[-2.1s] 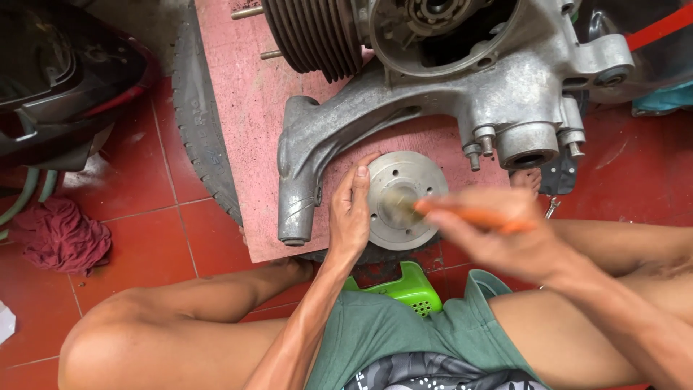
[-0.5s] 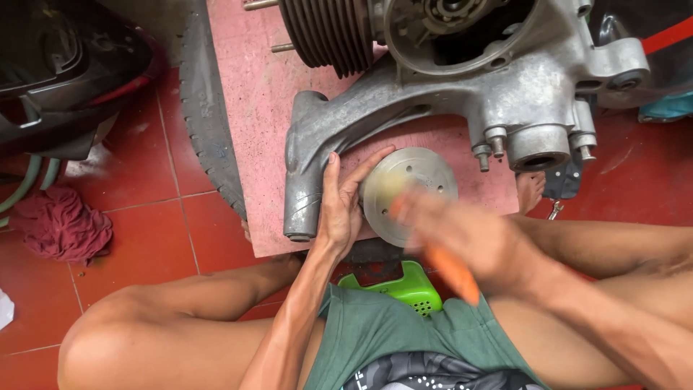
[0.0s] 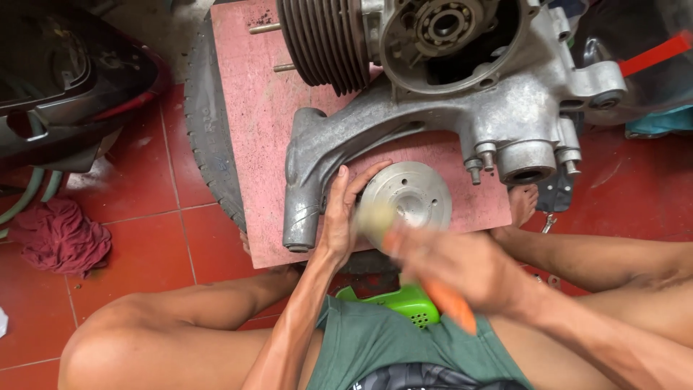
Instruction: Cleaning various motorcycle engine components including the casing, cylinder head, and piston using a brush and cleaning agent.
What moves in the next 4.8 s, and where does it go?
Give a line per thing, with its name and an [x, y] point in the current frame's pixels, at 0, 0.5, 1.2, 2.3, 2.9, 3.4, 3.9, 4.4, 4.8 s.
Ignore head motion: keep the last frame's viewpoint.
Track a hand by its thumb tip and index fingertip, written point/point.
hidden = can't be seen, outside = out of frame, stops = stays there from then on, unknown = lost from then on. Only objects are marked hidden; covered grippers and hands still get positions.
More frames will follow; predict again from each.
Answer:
orange-handled brush: [417, 263] [407, 284] [421, 201] [415, 221] [445, 207] [466, 210] [461, 209] [465, 242] [440, 273]
left hand: [341, 170]/[390, 164] [352, 175]/[386, 167] [357, 175]/[385, 170] [371, 173]/[387, 159] [389, 180]/[391, 160] [380, 171]/[392, 158] [401, 182]/[391, 155] [391, 179]/[383, 154] [391, 175]/[386, 153]
right hand: [413, 277]/[400, 252] [403, 289]/[387, 264] [413, 219]/[405, 199] [417, 246]/[404, 225] [441, 219]/[430, 200] [457, 232]/[442, 210] [465, 228]/[451, 217] [459, 258]/[443, 231] [434, 280]/[424, 270]

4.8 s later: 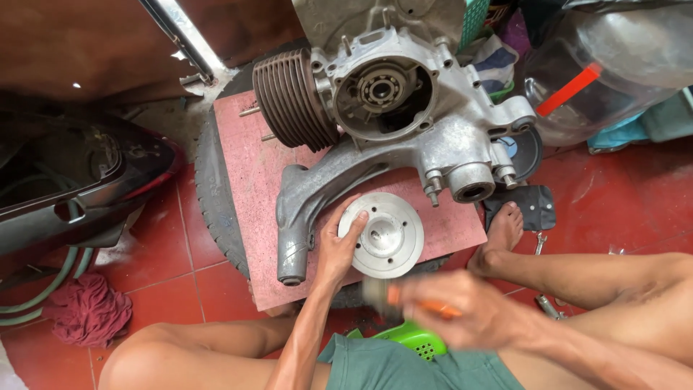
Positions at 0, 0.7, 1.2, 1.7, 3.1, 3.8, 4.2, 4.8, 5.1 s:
orange-handled brush: [412, 300] [400, 244] [406, 232] [405, 230] [387, 223] [372, 300] [399, 250] [390, 311] [413, 248]
left hand: [367, 216]/[362, 198] [363, 215]/[365, 198] [359, 215]/[360, 197] [359, 214]/[360, 198] [322, 205]/[360, 191] [316, 208]/[364, 196] [359, 218]/[361, 196] [366, 215]/[359, 194] [379, 224]/[360, 193]
right hand: [407, 307]/[398, 298] [401, 243]/[395, 241] [405, 242]/[399, 236] [400, 239]/[393, 237] [383, 249]/[373, 224] [377, 315]/[367, 297] [401, 266]/[390, 252] [403, 336]/[381, 304] [411, 258]/[398, 246]

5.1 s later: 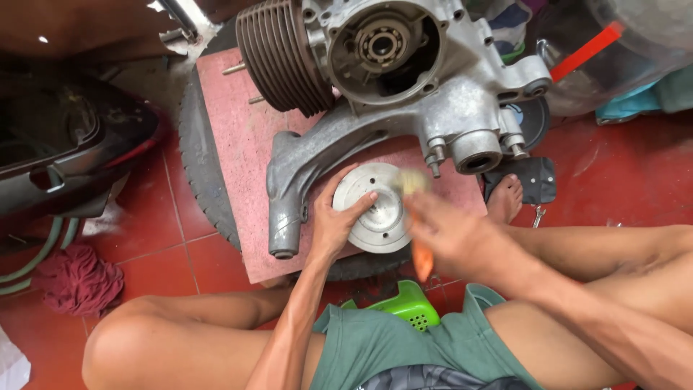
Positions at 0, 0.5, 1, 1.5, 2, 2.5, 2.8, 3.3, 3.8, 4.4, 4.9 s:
orange-handled brush: [418, 225] [422, 260] [454, 220] [448, 239] [466, 221] [470, 226] [466, 232] [457, 230] [511, 155] [411, 152] [428, 171]
round finned cylinder head: [377, 207] [374, 207] [377, 207] [387, 219] [402, 207] [405, 208] [402, 210] [394, 210] [395, 210] [395, 216] [393, 218]
left hand: [381, 199]/[361, 167] [375, 202]/[356, 169] [376, 193]/[353, 177] [375, 203]/[364, 180] [379, 236]/[383, 191] [388, 235]/[376, 185] [401, 243]/[377, 185] [403, 235]/[365, 210] [398, 240]/[368, 216] [392, 245]/[367, 214] [391, 249]/[370, 219]
right hand: [416, 236]/[402, 223] [425, 269]/[409, 253] [432, 227]/[438, 223] [417, 239]/[427, 222] [445, 227]/[444, 184] [438, 229]/[438, 193] [429, 234]/[433, 199] [430, 231]/[425, 200] [488, 156]/[483, 154] [408, 179]/[409, 166] [416, 195]/[415, 188]

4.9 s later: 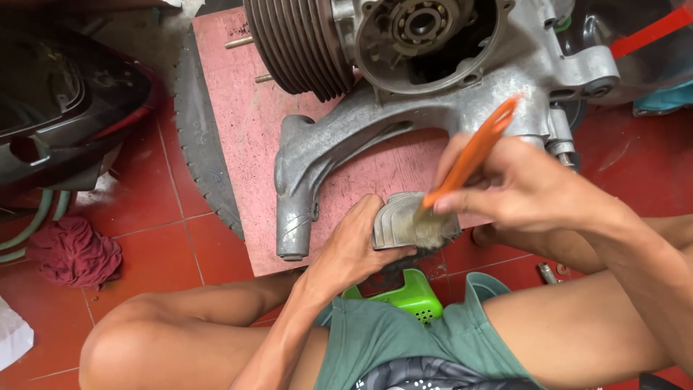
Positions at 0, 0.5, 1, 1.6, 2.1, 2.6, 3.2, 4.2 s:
orange-handled brush: [458, 175] [483, 173] [491, 202] [489, 207] [462, 195] [441, 224] [436, 212] [489, 188]
left hand: [409, 254]/[388, 221] [401, 257]/[380, 223] [399, 256]/[378, 225] [399, 256]/[378, 227] [398, 262]/[385, 225] [393, 254]/[386, 228] [397, 259]/[384, 225] [395, 259]/[375, 228]
right hand: [442, 202]/[442, 194] [449, 211]/[445, 194] [463, 233]/[454, 222] [472, 241]/[474, 238] [445, 219]/[439, 211] [422, 250]/[413, 238] [420, 231]/[408, 223] [462, 212]/[468, 214]

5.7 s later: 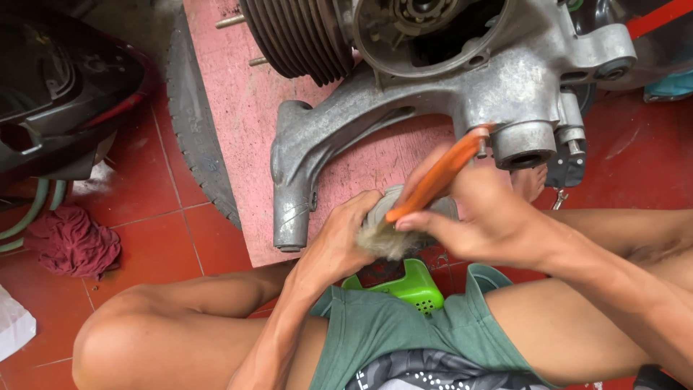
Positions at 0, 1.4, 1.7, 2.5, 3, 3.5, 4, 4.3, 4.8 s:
orange-handled brush: [424, 192] [441, 169] [457, 166] [493, 180] [509, 188] [503, 201] [459, 212] [467, 182] [458, 197]
right hand: [408, 215]/[410, 197] [433, 189]/[426, 179] [441, 190]/[444, 174] [476, 199]/[487, 201] [479, 216]/[495, 214] [478, 228]/[490, 222] [453, 233]/[442, 217] [451, 202]/[452, 194] [451, 211]/[455, 198]

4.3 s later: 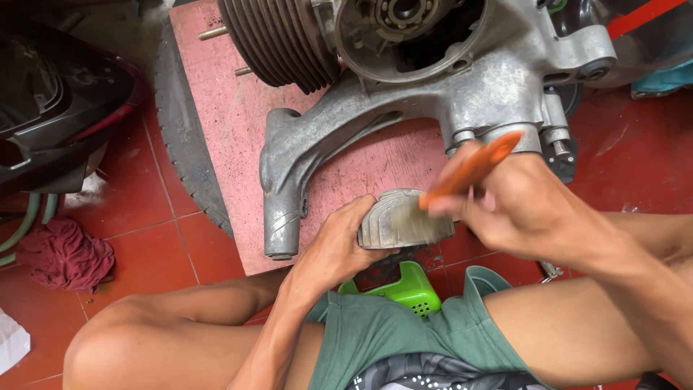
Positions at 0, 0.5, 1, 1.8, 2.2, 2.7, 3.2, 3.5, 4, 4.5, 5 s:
orange-handled brush: [455, 183] [446, 197] [456, 181] [435, 176] [427, 164] [403, 209] [411, 205] [434, 167] [492, 189] [455, 194] [475, 202]
left hand: [389, 252]/[380, 220] [389, 254]/[382, 218] [384, 254]/[383, 222] [400, 243]/[376, 208] [402, 255]/[380, 219] [401, 253]/[382, 226] [396, 258]/[379, 225] [394, 257]/[377, 224] [385, 256]/[378, 227] stops
right hand: [440, 203]/[440, 195] [440, 212]/[443, 199] [438, 211]/[438, 182] [419, 199]/[427, 169] [417, 174]/[431, 137] [399, 223]/[403, 195] [410, 223]/[409, 202] [432, 184]/[438, 152] [483, 208]/[481, 174] [446, 205]/[455, 176] [458, 216]/[467, 195]

